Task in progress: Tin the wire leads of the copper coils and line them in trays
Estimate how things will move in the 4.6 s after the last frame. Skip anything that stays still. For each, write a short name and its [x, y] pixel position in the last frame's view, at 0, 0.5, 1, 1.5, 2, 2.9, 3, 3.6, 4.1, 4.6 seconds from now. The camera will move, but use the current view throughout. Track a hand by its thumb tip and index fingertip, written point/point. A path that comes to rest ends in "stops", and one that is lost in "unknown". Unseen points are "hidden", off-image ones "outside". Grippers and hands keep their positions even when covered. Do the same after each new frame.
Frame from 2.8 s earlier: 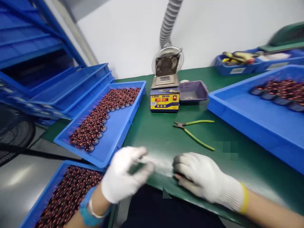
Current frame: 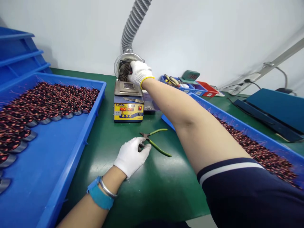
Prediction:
copper coil with wire leads: [131, 70] [129, 71] [131, 67] [133, 69] [134, 68] [139, 66] [139, 67] [141, 66] [215, 107] [212, 127]
right hand: [130, 75]/[131, 69] [128, 76]/[129, 70] [126, 70]/[130, 69] [128, 71]/[131, 69] [129, 70]/[131, 68] [133, 67]/[135, 68] [134, 69]/[136, 68] [137, 69]/[137, 67] [210, 110]/[209, 102] [206, 130]/[211, 127]

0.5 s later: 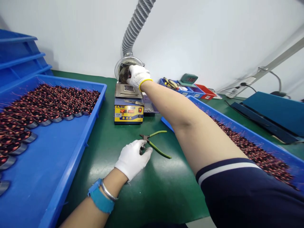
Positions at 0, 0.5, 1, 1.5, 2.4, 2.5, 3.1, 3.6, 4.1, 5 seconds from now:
copper coil with wire leads: [129, 73] [131, 70] [133, 72] [134, 71] [139, 69] [140, 70] [141, 69] [213, 109] [211, 129] hidden
right hand: [128, 79]/[130, 73] [126, 73]/[130, 72] [129, 74]/[131, 72] [129, 72]/[132, 71] [133, 70]/[135, 71] [135, 72]/[136, 71] [137, 72]/[138, 71] [208, 112]/[207, 105] [204, 131]/[210, 129] [141, 109]/[137, 102]

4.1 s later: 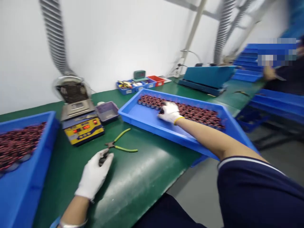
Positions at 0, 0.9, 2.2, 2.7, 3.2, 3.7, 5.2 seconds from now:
flat metal scraper: hidden [82, 121] [89, 98] [87, 101] [84, 103] [79, 103] [81, 104]
right hand: [158, 115]/[162, 110] [94, 122]/[88, 117] [88, 98]/[89, 97] [88, 99]/[89, 97] [88, 100]/[87, 98] [85, 101]/[82, 99] [86, 101]/[83, 99]

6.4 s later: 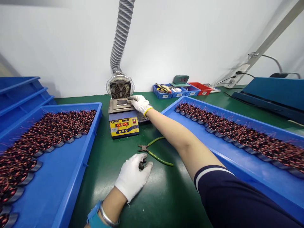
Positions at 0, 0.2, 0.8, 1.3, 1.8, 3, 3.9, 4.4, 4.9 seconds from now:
right hand: [131, 100]/[128, 97] [131, 101]/[128, 97] [133, 96]/[130, 94] [132, 97]/[130, 94] [131, 98]/[130, 96] [133, 97]/[135, 97] unknown

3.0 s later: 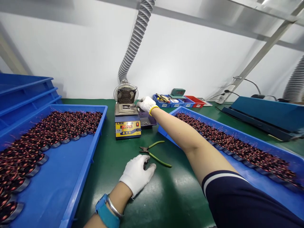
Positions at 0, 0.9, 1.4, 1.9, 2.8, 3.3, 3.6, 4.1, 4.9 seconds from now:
flat metal scraper: [133, 106] [132, 105] [132, 104] [131, 106] [152, 109] [154, 114] [154, 113] [155, 119] [155, 117]

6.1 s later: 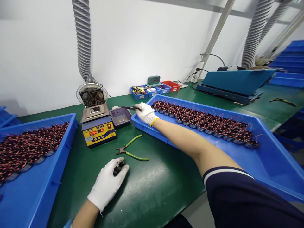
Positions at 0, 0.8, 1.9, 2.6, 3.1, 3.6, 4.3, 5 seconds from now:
flat metal scraper: [129, 108] [133, 111] [136, 115] [136, 114] [138, 114] [140, 115] [142, 113] [141, 112]
right hand: [136, 110]/[132, 107] [139, 113]/[136, 110] [143, 118]/[139, 113] [143, 117]/[139, 113] [144, 115]/[141, 113] [147, 116]/[144, 114] [149, 112]/[145, 110] [148, 111]/[145, 109]

